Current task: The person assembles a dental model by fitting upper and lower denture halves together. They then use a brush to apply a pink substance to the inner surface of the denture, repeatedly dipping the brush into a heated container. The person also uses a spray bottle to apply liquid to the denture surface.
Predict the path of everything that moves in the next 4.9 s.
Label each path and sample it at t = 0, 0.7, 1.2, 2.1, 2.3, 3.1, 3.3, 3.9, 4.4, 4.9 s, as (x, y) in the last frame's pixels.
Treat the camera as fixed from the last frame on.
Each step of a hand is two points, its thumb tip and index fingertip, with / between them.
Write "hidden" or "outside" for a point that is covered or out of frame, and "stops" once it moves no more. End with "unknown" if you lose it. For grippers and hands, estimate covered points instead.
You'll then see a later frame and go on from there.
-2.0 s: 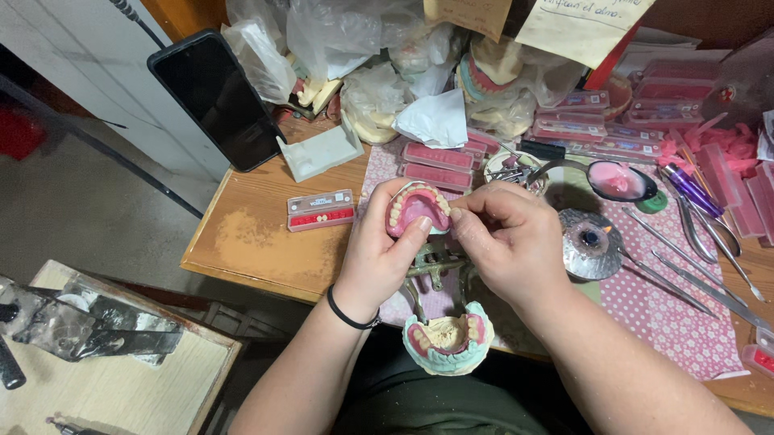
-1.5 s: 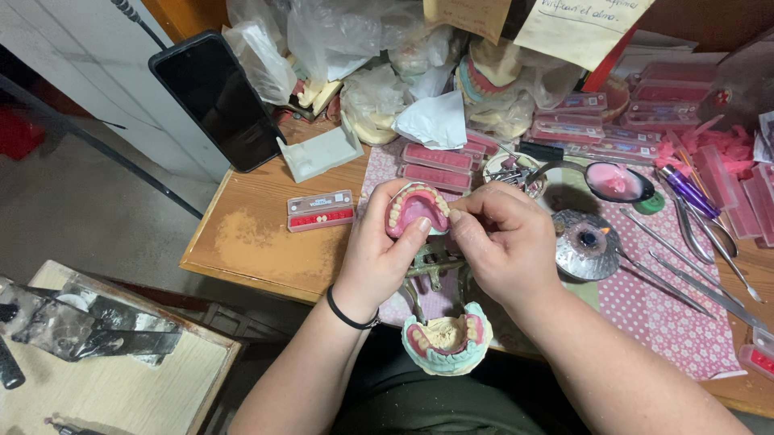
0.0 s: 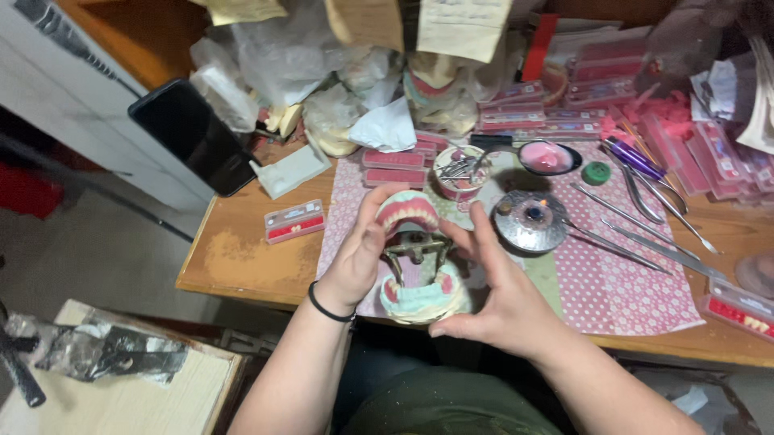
dental articulator with upper and lower denture casts: (417, 256) (437, 264) (438, 265) (428, 265) (428, 265) (428, 266) (428, 266) (429, 261) (423, 254) (422, 250)
left hand: (374, 229)/(403, 189) (399, 261)/(421, 226) (450, 317)/(430, 223) (439, 312)/(419, 223) (441, 313)/(420, 222) (440, 312)/(420, 225) (439, 313)/(418, 224) (442, 310)/(415, 222) (443, 295)/(407, 219) (443, 296)/(412, 212)
right hand: (435, 332)/(478, 202) (442, 324)/(485, 225) (447, 324)/(485, 249) (445, 320)/(454, 263) (445, 320)/(454, 264) (444, 322)/(452, 263) (444, 322)/(458, 263) (445, 316)/(467, 258) (442, 304)/(463, 244) (440, 295)/(457, 241)

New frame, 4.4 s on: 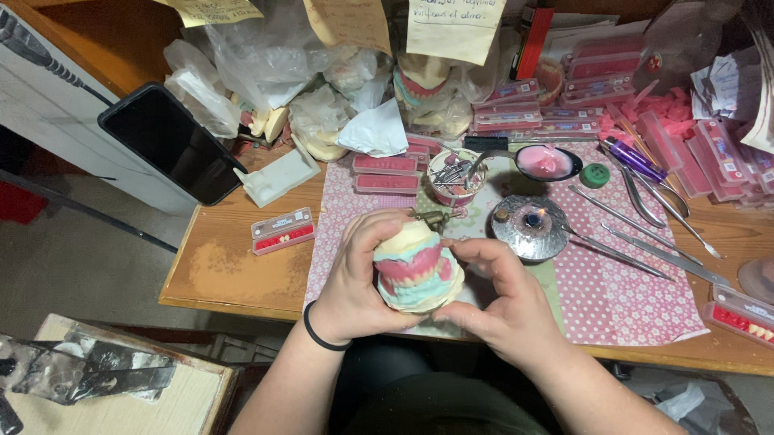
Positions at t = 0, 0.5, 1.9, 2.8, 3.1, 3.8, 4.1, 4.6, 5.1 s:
dental articulator with upper and lower denture casts: (417, 265) (416, 260) (413, 258) (422, 260) (423, 263) (435, 251) (435, 234) (446, 231) (450, 236)
plastic squeeze bottle with nozzle: (761, 278) (761, 278) (761, 278) (761, 278) (761, 278) (761, 278) (761, 278) (635, 267) (516, 268)
left hand: (439, 309)/(399, 230) (439, 309)/(404, 221) (425, 315)/(399, 214) (434, 317)/(397, 230) (434, 317)/(398, 231) (446, 308)/(406, 220) (455, 290)/(396, 210) (467, 279)/(414, 222) (466, 276)/(419, 228)
right hand: (438, 317)/(459, 252) (436, 307)/(452, 249) (435, 302)/(458, 258) (431, 319)/(442, 249) (432, 320)/(444, 251) (551, 286)/(559, 265) outside (603, 289)/(658, 254) (489, 306)/(527, 251)

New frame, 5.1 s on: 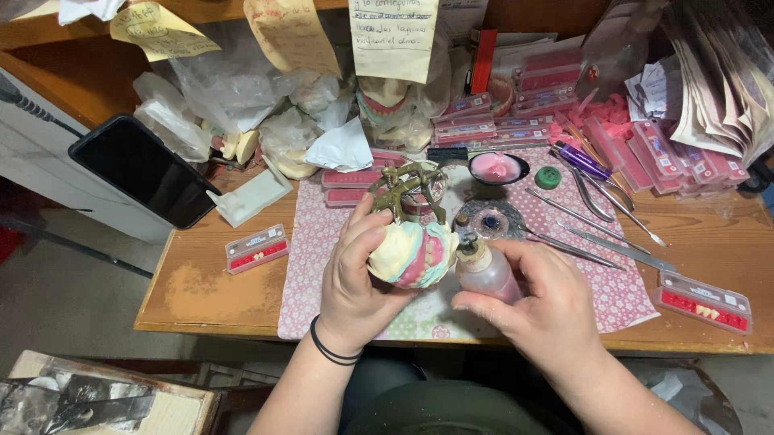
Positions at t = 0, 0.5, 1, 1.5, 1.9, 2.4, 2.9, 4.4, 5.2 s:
plastic squeeze bottle with nozzle: (486, 271) (531, 268) (751, 228) (737, 228) stops
clear case of denture teeth with red strip: (705, 303) (705, 303) (705, 303) (695, 294) (733, 287) stops
thin metal wax spatula: (572, 250) (572, 250) (572, 250) (572, 250) (572, 250) (555, 248) (568, 241) (520, 278) (533, 282)
left hand: (431, 279)/(381, 236) (435, 289)/(383, 236) (423, 282)/(367, 215) (425, 282)/(371, 217) (430, 286)/(374, 221) (430, 286)/(380, 231) (430, 286)/(377, 227) (425, 279)/(393, 240) (427, 280)/(393, 239)
right hand: (455, 305)/(487, 251) (504, 294)/(544, 247) (727, 235)/(759, 207) (677, 316)/(681, 303) (710, 305)/(715, 290) (574, 265)/(572, 263) (539, 235)/(530, 222) (535, 276)/(501, 268) (546, 287)/(519, 273)

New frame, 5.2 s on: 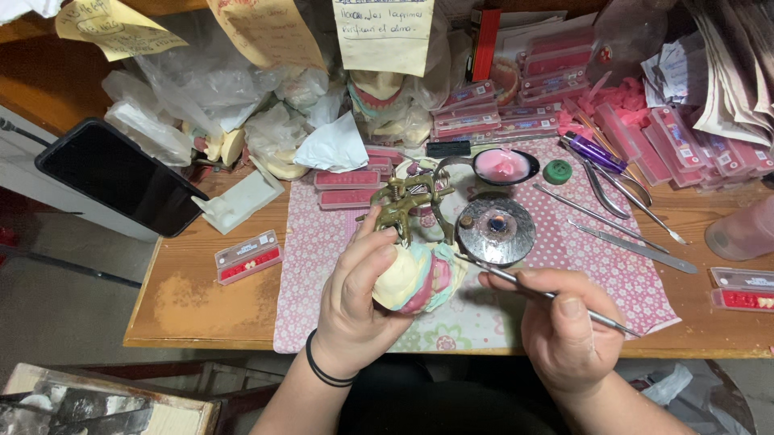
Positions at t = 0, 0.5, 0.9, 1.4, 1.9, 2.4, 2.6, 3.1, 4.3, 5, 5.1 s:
thin metal wax spatula: (547, 295) (555, 296) (598, 237) (588, 239) (577, 231) (592, 197) (582, 194) (582, 193) (523, 273) (537, 279) (537, 285)
left hand: (429, 292)/(390, 253) (429, 297)/(385, 250) (426, 294)/(383, 248) (426, 292)/(385, 248) (428, 291)/(384, 246) (432, 291)/(383, 240) (431, 290)/(382, 242) (430, 293)/(383, 242) (441, 313)/(383, 241) stops
right hand: (560, 300)/(529, 282) (558, 308)/(536, 282) (593, 241)/(580, 229) (585, 237)/(565, 229) (592, 226)/(563, 223) (609, 188)/(585, 188) (597, 185)/(576, 185) (602, 191)/(577, 186) (552, 274)/(525, 272) (547, 279)/(521, 268) (543, 286)/(518, 275)

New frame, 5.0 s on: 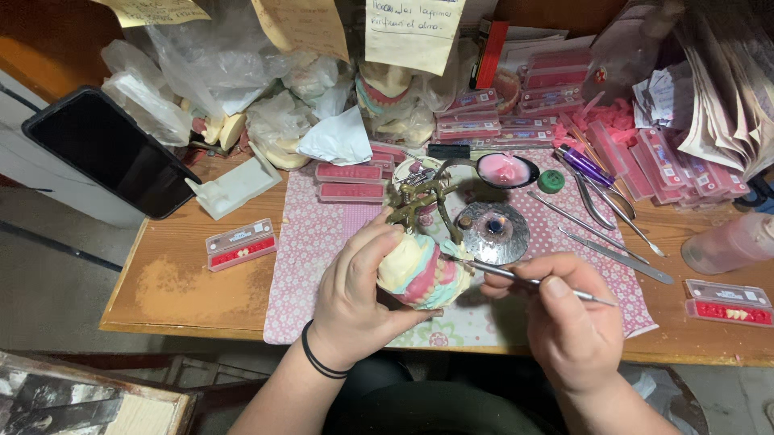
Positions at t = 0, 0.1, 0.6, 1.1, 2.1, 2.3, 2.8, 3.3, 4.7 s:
thin metal wax spatula: (536, 283) (536, 288) (540, 299) (534, 314) (588, 202) (585, 202) (569, 230) (537, 278) (526, 293)
right hand: (547, 283)/(521, 271) (545, 289)/(519, 278) (560, 307)/(531, 292) (554, 328)/(524, 306) (608, 196)/(586, 194) (602, 196)/(583, 194) (597, 229)/(578, 227) (563, 276)/(543, 274) (539, 307)/(513, 290)

